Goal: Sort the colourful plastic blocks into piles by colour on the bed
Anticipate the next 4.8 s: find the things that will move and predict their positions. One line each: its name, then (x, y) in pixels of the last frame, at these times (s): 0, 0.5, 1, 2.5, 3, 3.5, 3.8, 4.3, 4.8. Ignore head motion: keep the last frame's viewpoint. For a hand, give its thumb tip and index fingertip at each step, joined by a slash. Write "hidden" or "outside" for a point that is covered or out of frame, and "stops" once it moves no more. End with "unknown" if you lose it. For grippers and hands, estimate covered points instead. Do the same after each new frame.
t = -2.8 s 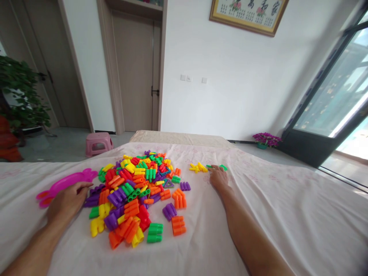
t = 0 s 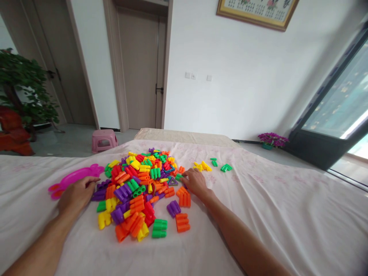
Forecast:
green double-tube block: (179, 176) (212, 161) hidden (222, 166) stops
purple triple-tube block: (189, 184) (189, 184) (189, 184) (200, 178) (237, 178) (241, 180) stops
orange triple-tube block: (185, 199) (185, 199) (185, 199) (185, 199) (185, 199) (185, 199) (185, 198) (204, 183) (206, 182)
right hand: (181, 179)/(182, 177) (211, 163)/(212, 163) unknown

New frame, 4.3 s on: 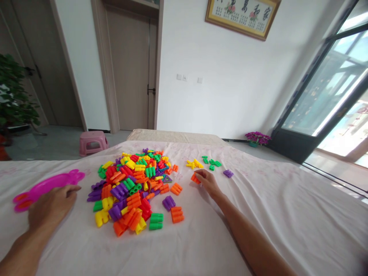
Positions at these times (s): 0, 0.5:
right hand: (194, 174)/(193, 174) (197, 181)/(196, 176)

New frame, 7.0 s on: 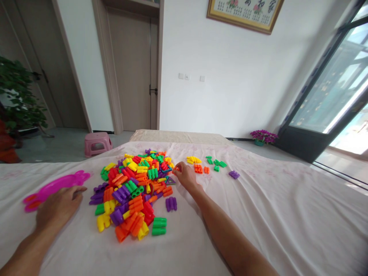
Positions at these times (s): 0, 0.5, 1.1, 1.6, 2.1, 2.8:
small orange block: (176, 169) (204, 164) hidden hidden hidden hidden
orange double-tube block: (167, 191) (167, 191) (167, 191) (168, 191) (187, 163) (203, 171)
right hand: (176, 171)/(176, 169) (206, 165)/(204, 163) (175, 174)/(169, 173) (168, 196)/(170, 191) (188, 164)/(187, 165) (205, 163)/(203, 161)

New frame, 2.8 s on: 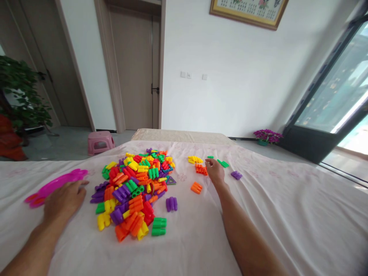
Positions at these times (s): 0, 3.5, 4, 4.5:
purple triple-tube block: (172, 204) (228, 171) (228, 167) (228, 167)
right hand: (207, 163)/(205, 161) (226, 174)/(228, 170) (209, 166)/(208, 163) (174, 185)/(171, 183)

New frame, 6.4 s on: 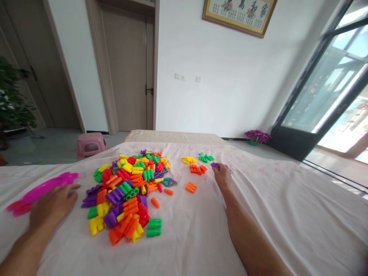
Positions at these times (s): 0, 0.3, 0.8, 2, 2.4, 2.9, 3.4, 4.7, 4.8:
small purple block: (215, 166) (225, 170) stops
orange single-tube block: (155, 202) (155, 202) (155, 202) (155, 202) (155, 202) (153, 205) (164, 191) (186, 171) (186, 171)
right hand: (214, 167)/(214, 164) (226, 170)/(228, 166) (164, 188)/(167, 187) (217, 178)/(216, 177) (168, 189)/(167, 188) (155, 201)/(157, 201) (164, 191)/(164, 190) (169, 191)/(170, 191) (171, 185)/(172, 185)

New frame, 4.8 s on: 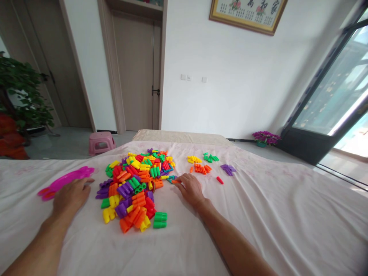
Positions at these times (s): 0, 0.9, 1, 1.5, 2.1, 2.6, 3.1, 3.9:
orange single-tube block: (176, 182) (197, 170) (194, 172) stops
orange double-tube block: (159, 184) (159, 184) (159, 184) (159, 184) (159, 184) (162, 190) (187, 185) (187, 185)
right hand: (176, 183)/(177, 183) (201, 173)/(196, 168) (199, 173)/(195, 168) (172, 186)/(167, 181) (162, 190)/(160, 183) (163, 193)/(163, 186) (189, 179)/(185, 178) (169, 190)/(161, 188)

